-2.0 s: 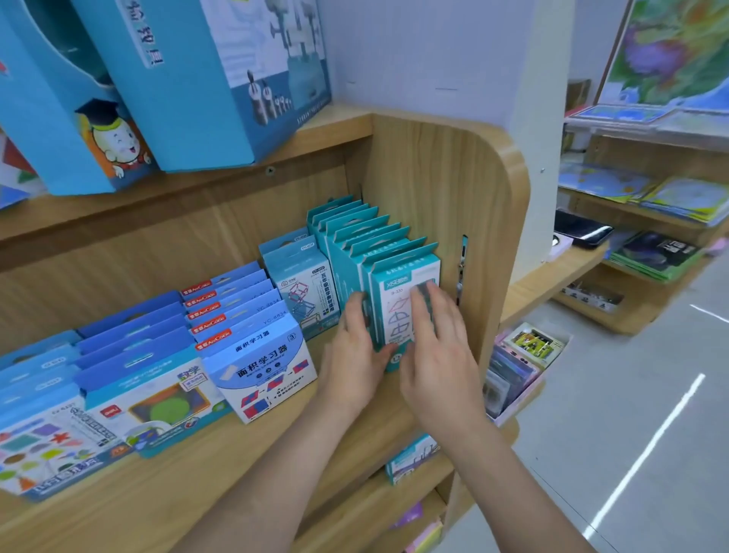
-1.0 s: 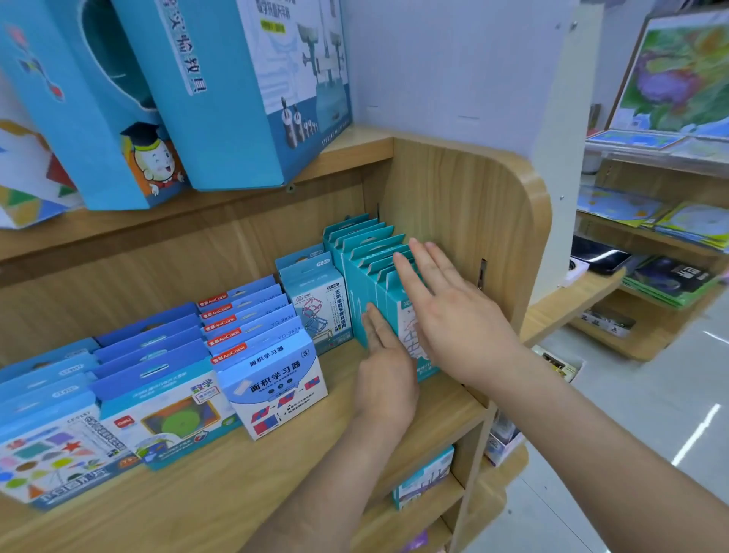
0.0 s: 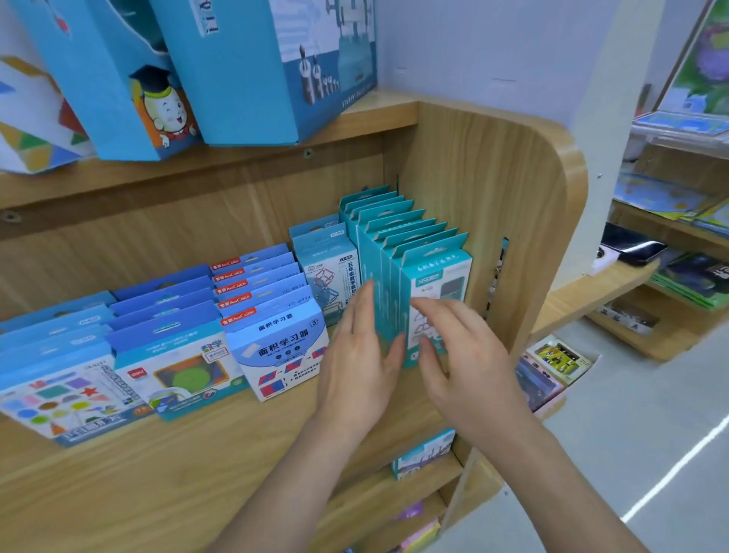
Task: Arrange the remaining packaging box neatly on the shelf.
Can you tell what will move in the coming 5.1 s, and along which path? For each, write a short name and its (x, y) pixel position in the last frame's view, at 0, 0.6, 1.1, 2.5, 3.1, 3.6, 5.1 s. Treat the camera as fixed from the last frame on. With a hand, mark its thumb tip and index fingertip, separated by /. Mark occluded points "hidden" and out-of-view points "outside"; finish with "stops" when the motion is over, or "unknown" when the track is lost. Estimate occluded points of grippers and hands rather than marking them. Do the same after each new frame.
blue box with green circle picture: hidden outside outside outside outside (101, 458) (160, 390)
left hand: (403, 332)/(371, 277) (147, 485)/(187, 464) outside outside outside (73, 496)/(61, 451) (156, 393)/(131, 327)
right hand: (422, 337)/(412, 297) (224, 446)/(196, 437) outside outside outside (167, 433)/(173, 366) (256, 333)/(285, 294)

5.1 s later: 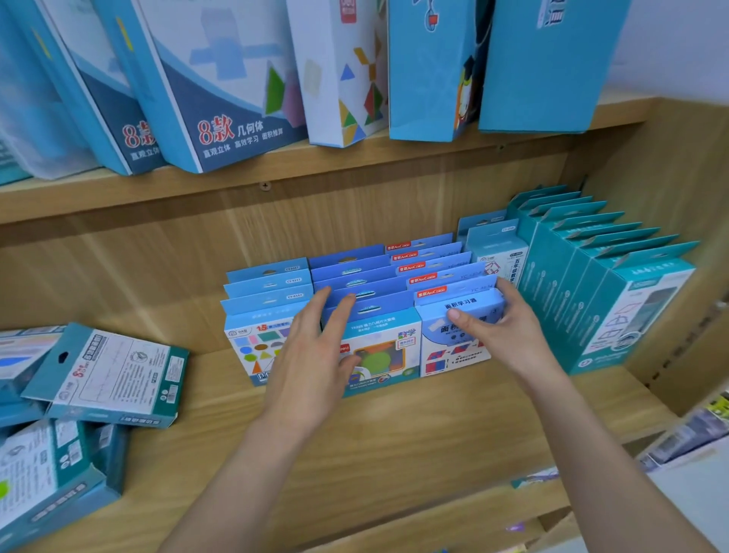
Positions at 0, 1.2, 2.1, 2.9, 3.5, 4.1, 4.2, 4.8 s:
teal and white function ruler box: (112, 374) (112, 374) (87, 370) (184, 451) (208, 461) (343, 455) (375, 452) (452, 433)
left hand: (358, 350)/(348, 288) (148, 444)/(158, 433) (77, 411)/(110, 390) (139, 461)/(119, 431) (173, 468)/(159, 422) (284, 430)/(287, 390) (315, 419)/(315, 384) (391, 427)/(386, 370)
right hand: (448, 312)/(470, 279) (309, 379)/(308, 335) (205, 446)/(212, 372) (237, 487)/(253, 434) (270, 454)/(264, 421) (403, 428)/(400, 403) (430, 426)/(425, 394) (487, 429)/(505, 362)

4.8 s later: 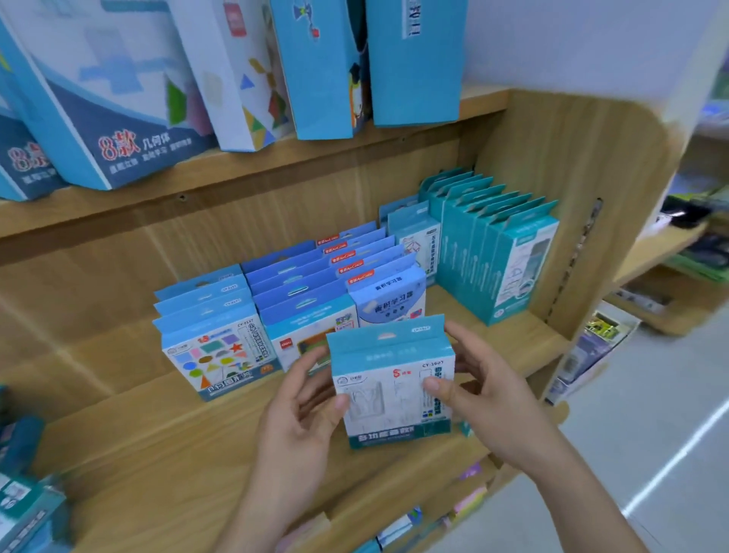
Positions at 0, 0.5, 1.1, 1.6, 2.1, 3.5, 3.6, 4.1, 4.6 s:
teal and white function ruler box: (393, 384) (249, 397) (94, 373) (128, 352) (111, 348) stops
blue box with yellow and blue polygons: outside outside outside outside outside outside outside outside (195, 438)
left hand: (345, 398)/(332, 349) (207, 422)/(188, 388) (52, 393)/(27, 364) (92, 366)/(64, 320) (15, 417)/(26, 359) outside outside outside outside
right hand: (424, 378)/(430, 319) (318, 377)/(306, 322) (190, 364)/(159, 306) (202, 352)/(172, 299) (140, 370)/(115, 321) outside outside outside (199, 437)/(211, 391)

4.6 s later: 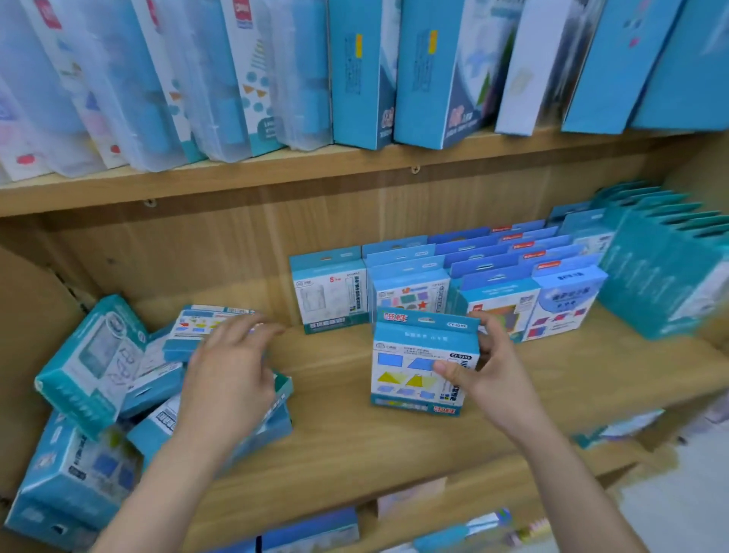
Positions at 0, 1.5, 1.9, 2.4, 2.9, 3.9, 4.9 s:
blue box with yellow and blue polygons: (423, 364) (516, 360) (549, 350) (556, 346) (591, 338) stops
blue box with yellow and blue polygons: (205, 328) (422, 367) (484, 365) (527, 352) (500, 351) stops
teal and white function ruler box with green sticker: (171, 422) (171, 422) (171, 422) (171, 422) (171, 422) (215, 396) (310, 344)
left hand: (257, 371)/(281, 329) (434, 302)/(429, 300) (495, 315)/(497, 315) (544, 315)/(542, 305) (481, 309)/(478, 294) (217, 450)/(238, 410) (267, 385)/(265, 352)
right hand: (432, 363)/(455, 326) (550, 368)/(560, 336) (592, 354)/(602, 325) (623, 343)/(629, 299) (586, 314)/(568, 280) (268, 437)/(235, 387) (348, 344)/(347, 320)

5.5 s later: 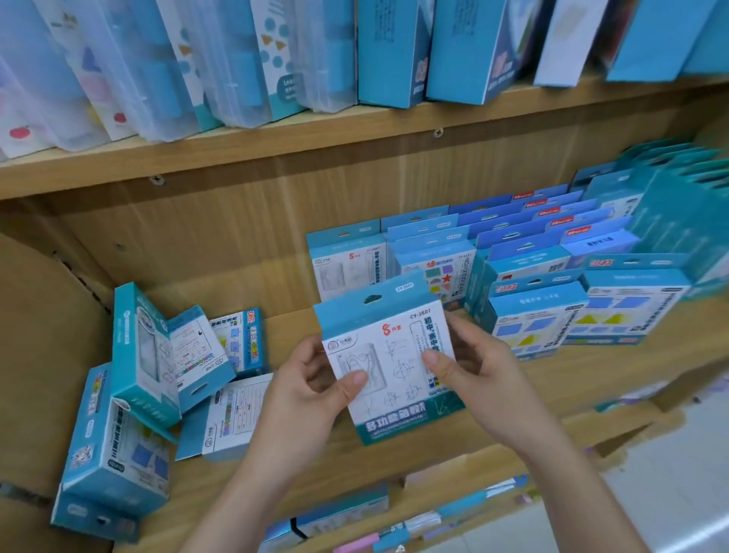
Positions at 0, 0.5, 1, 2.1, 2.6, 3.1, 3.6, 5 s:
teal and white function ruler box with green sticker: (391, 359) (439, 354) (444, 349) stops
light blue box with wireframe cuboids: (230, 416) (230, 416) (230, 416) (350, 394) (329, 365) (328, 390) (330, 389) (608, 327)
left hand: (365, 376)/(351, 339) (412, 368)/(409, 338) (383, 381)/(379, 317) (273, 417)/(221, 357) (292, 398)/(295, 370) (302, 434)/(289, 388) (316, 422)/(288, 360) (554, 303)/(563, 247)
right hand: (423, 352)/(418, 311) (516, 317)/(514, 268) (468, 355)/(439, 293) (340, 460)/(340, 384) (349, 424)/(326, 395) (343, 428)/(333, 381) (424, 352)/(438, 262) (686, 305)/(710, 251)

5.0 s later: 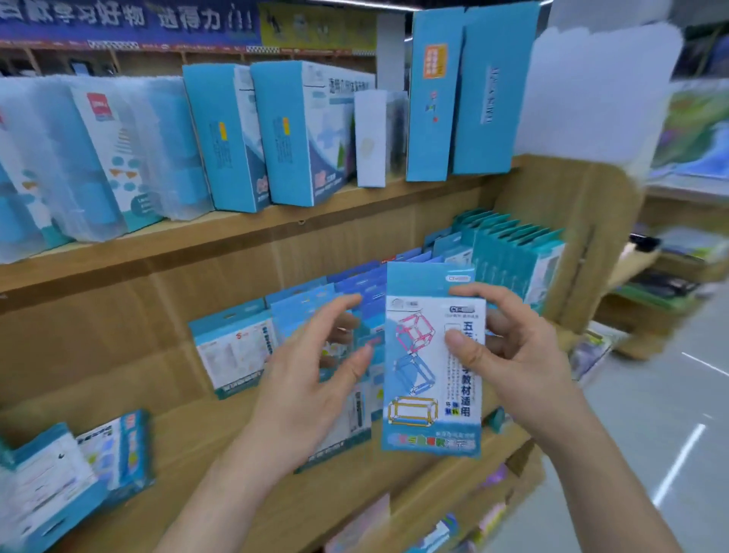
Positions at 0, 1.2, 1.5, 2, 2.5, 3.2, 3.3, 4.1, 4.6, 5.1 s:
light blue box with wireframe cuboids: (433, 359) (562, 277) (535, 263) (502, 265) (482, 271) (481, 259) stops
periwinkle and white area-learning box: (452, 293) (452, 293) (452, 293) (452, 293) (452, 293) (439, 303) (436, 300) (426, 304) (417, 306) (419, 310)
left hand: (374, 350)/(372, 307) (456, 323)/(467, 300) (498, 302)/(494, 269) (498, 295)/(485, 278) (491, 295)/(473, 285) (466, 284)/(434, 247) (462, 286)/(432, 248) (454, 286)/(425, 257) (444, 290)/(415, 260) (444, 291)/(415, 260)
right hand: (445, 336)/(450, 297) (553, 274)/(568, 246) (532, 266)/(522, 215) (505, 252)/(500, 229) (491, 248)/(479, 239) (460, 283)/(458, 255) (457, 285)/(454, 254) (448, 294)/(444, 263) (443, 301)/(428, 277) (429, 227)/(427, 243)

